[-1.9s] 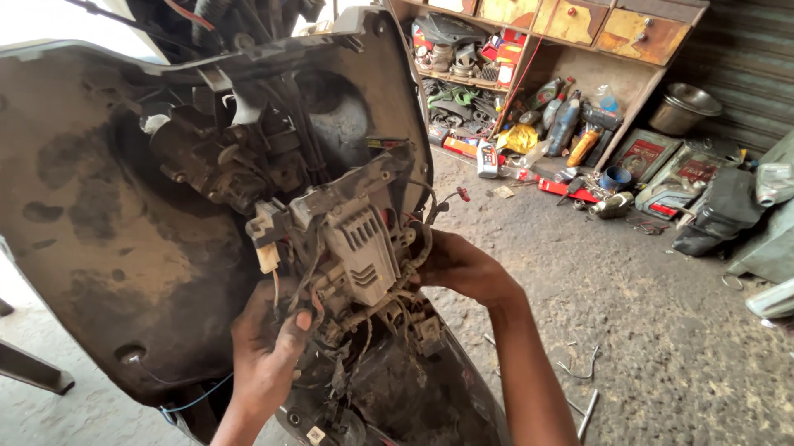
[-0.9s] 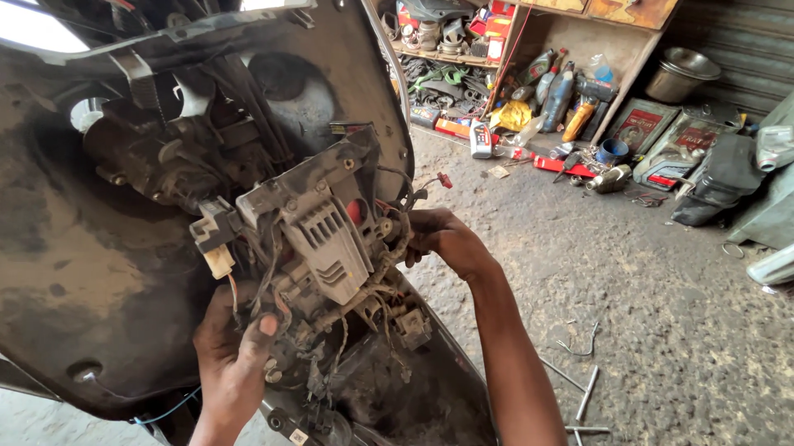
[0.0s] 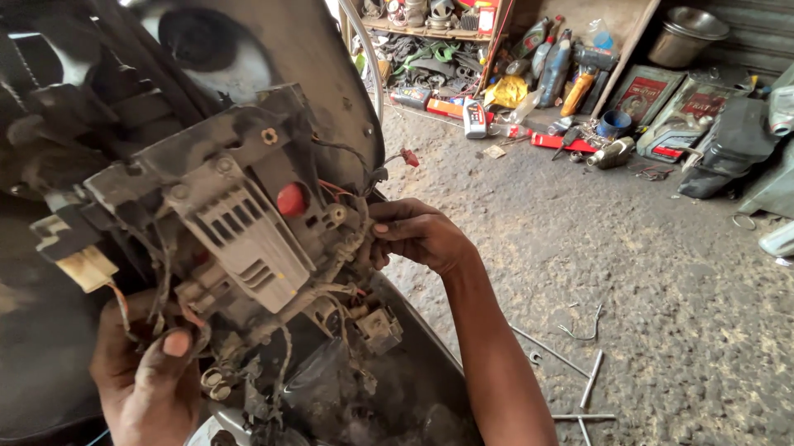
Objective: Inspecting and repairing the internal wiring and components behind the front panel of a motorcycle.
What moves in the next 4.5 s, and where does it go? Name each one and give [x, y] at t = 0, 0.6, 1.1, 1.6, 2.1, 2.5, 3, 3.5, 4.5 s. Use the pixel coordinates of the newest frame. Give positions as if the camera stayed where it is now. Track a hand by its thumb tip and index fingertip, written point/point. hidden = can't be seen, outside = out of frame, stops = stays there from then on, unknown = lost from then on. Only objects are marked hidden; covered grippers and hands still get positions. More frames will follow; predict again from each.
dusty electrical bracket with finned regulator and wiring: [246, 242] [244, 244] [242, 246] [236, 252] [235, 250] [238, 247] [236, 247] [242, 245] [215, 259]
left hand: [169, 337]/[173, 320] [165, 336]/[168, 326] [170, 340]/[169, 324] [172, 341]/[165, 325] [172, 340]/[166, 326] [169, 339]/[170, 326] [164, 339]/[166, 318] [169, 336]/[175, 324] [137, 352]/[149, 325]
right hand: [380, 228]/[353, 224] [368, 232]/[353, 220] [367, 221]/[368, 224] [366, 221]/[366, 217] [365, 219]/[366, 215] [372, 219]/[367, 213] [371, 221]/[362, 214] [412, 193]/[409, 185] [486, 237]/[483, 221]

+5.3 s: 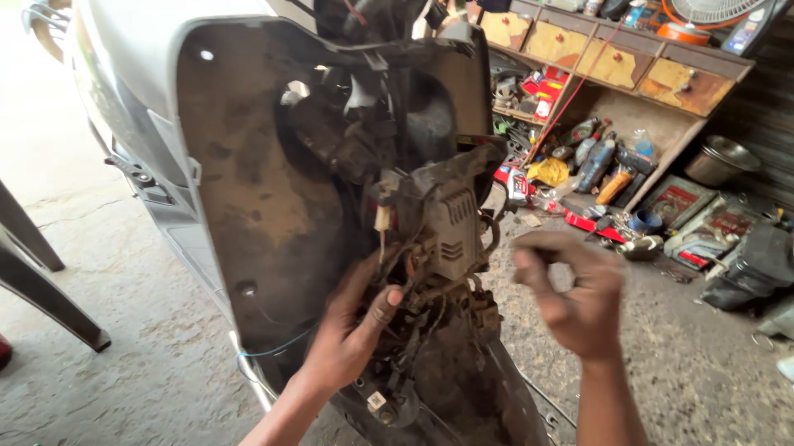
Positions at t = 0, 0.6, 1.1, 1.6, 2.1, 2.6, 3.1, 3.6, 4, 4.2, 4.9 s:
dusty electrical bracket with finned regulator and wiring: [449, 229] [446, 222] [447, 224] [441, 224] [436, 223] [429, 221] [430, 222] [427, 223] stops
left hand: [399, 293]/[395, 249] [396, 294]/[383, 246] [402, 292]/[379, 243] [400, 290]/[375, 242] [398, 291]/[374, 242] [392, 291]/[371, 244] [391, 288]/[369, 243] stops
right hand: [531, 251]/[525, 247] [515, 244]/[519, 240] [490, 258]/[482, 245] [491, 247]/[481, 235] [498, 249]/[496, 235] [492, 247]/[489, 237] [489, 250]/[483, 239] [486, 245]/[477, 232] [485, 239]/[474, 216] [484, 237]/[475, 215] [490, 239]/[487, 238]

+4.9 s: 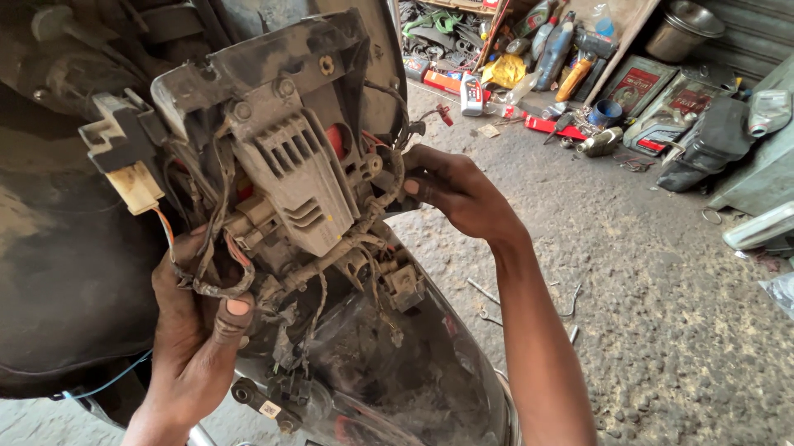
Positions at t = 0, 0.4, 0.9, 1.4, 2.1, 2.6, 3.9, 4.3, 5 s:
dusty electrical bracket with finned regulator and wiring: [294, 180] [296, 180] [290, 187] [302, 188] [307, 180] [307, 176] [299, 194] [287, 200] [297, 200]
left hand: [239, 301]/[202, 237] [236, 301]/[196, 231] [217, 315]/[196, 241] [233, 329]/[186, 247] [251, 327]/[182, 252] [273, 330]/[239, 289] [294, 390]/[206, 295] [200, 373]/[229, 320] [236, 359]/[230, 341]
right hand: [403, 186]/[402, 185] [402, 194]/[403, 188] [374, 251]/[379, 215] [348, 271]/[344, 224] [355, 262]/[345, 221] [359, 259]/[335, 200] [339, 279]/[330, 227] stops

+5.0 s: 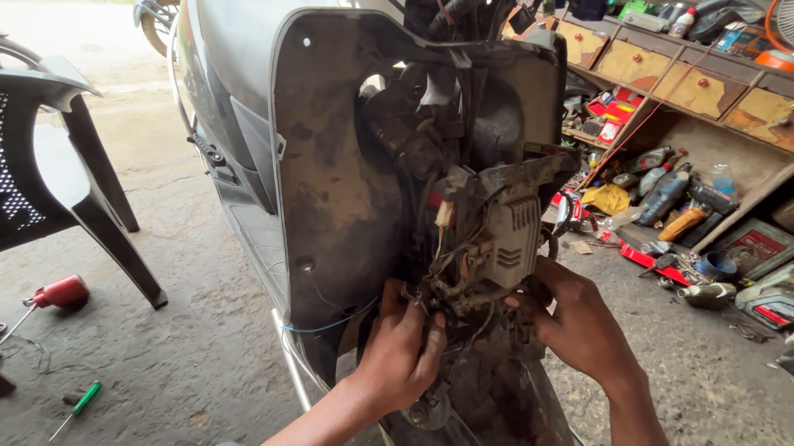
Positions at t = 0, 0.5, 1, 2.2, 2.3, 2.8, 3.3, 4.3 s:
dusty electrical bracket with finned regulator and wiring: [506, 235] [508, 235] [508, 238] [500, 214] [501, 214] [503, 215] [500, 216] [494, 207]
left hand: [441, 321]/[435, 310] [447, 326]/[432, 316] [444, 329]/[433, 305] [442, 311]/[435, 282] [443, 312]/[434, 285] [443, 314]/[433, 301] [443, 308]/[437, 292] [481, 257]/[408, 186]
right hand: [510, 298]/[511, 263] [510, 297]/[514, 267] [511, 299]/[515, 272] [445, 132]/[449, 123] [444, 133]/[447, 126] [455, 139]/[453, 130] [446, 141]/[458, 120] [442, 130]/[455, 134]

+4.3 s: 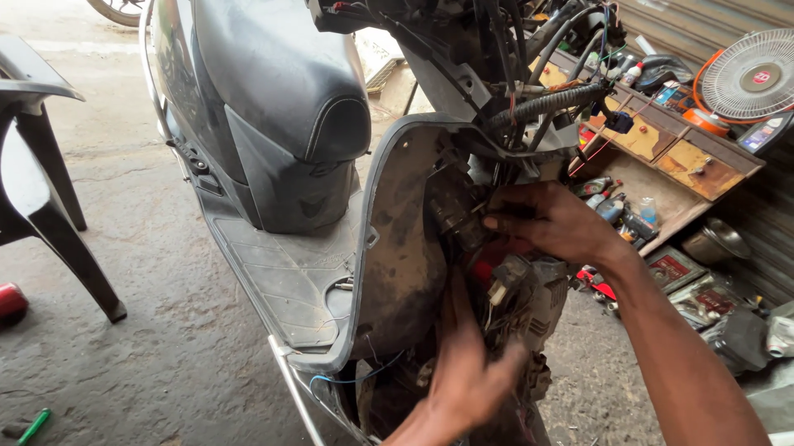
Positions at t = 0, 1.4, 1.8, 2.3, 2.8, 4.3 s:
dusty black scooter inner front panel: [399, 248] [399, 248] [396, 211] [398, 202] [398, 204] [393, 193]
left hand: [518, 345]/[452, 270] [463, 299]/[434, 242] [451, 291]/[405, 245] [441, 309]/[412, 242] [447, 303]/[417, 244] [432, 326]/[435, 231]

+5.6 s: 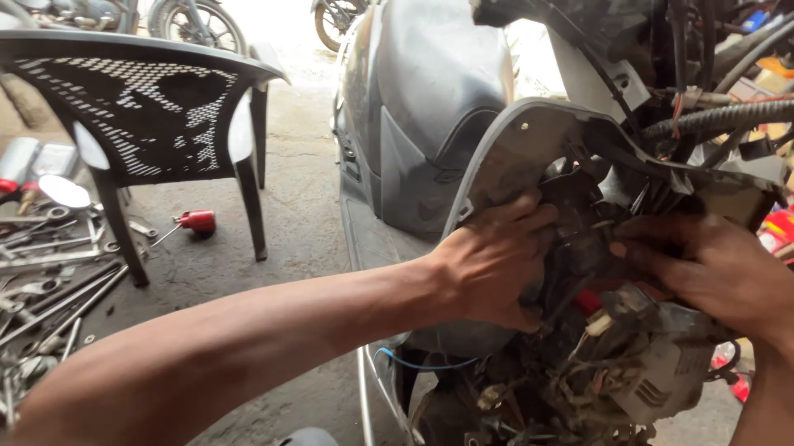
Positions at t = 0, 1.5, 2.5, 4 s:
dusty electrical bracket with finned regulator and wiring: [653, 362] [639, 336] [645, 352] [649, 314]
dusty black scooter inner front panel: [502, 192] [508, 185] [496, 195] [508, 241]
left hand: [535, 331]/[504, 264] [540, 321]/[533, 269] [538, 320]/[538, 247] [521, 194]/[502, 173]
right hand: [623, 254]/[625, 253] [621, 243]/[606, 239] [612, 246]/[612, 239] [568, 339]/[571, 304]

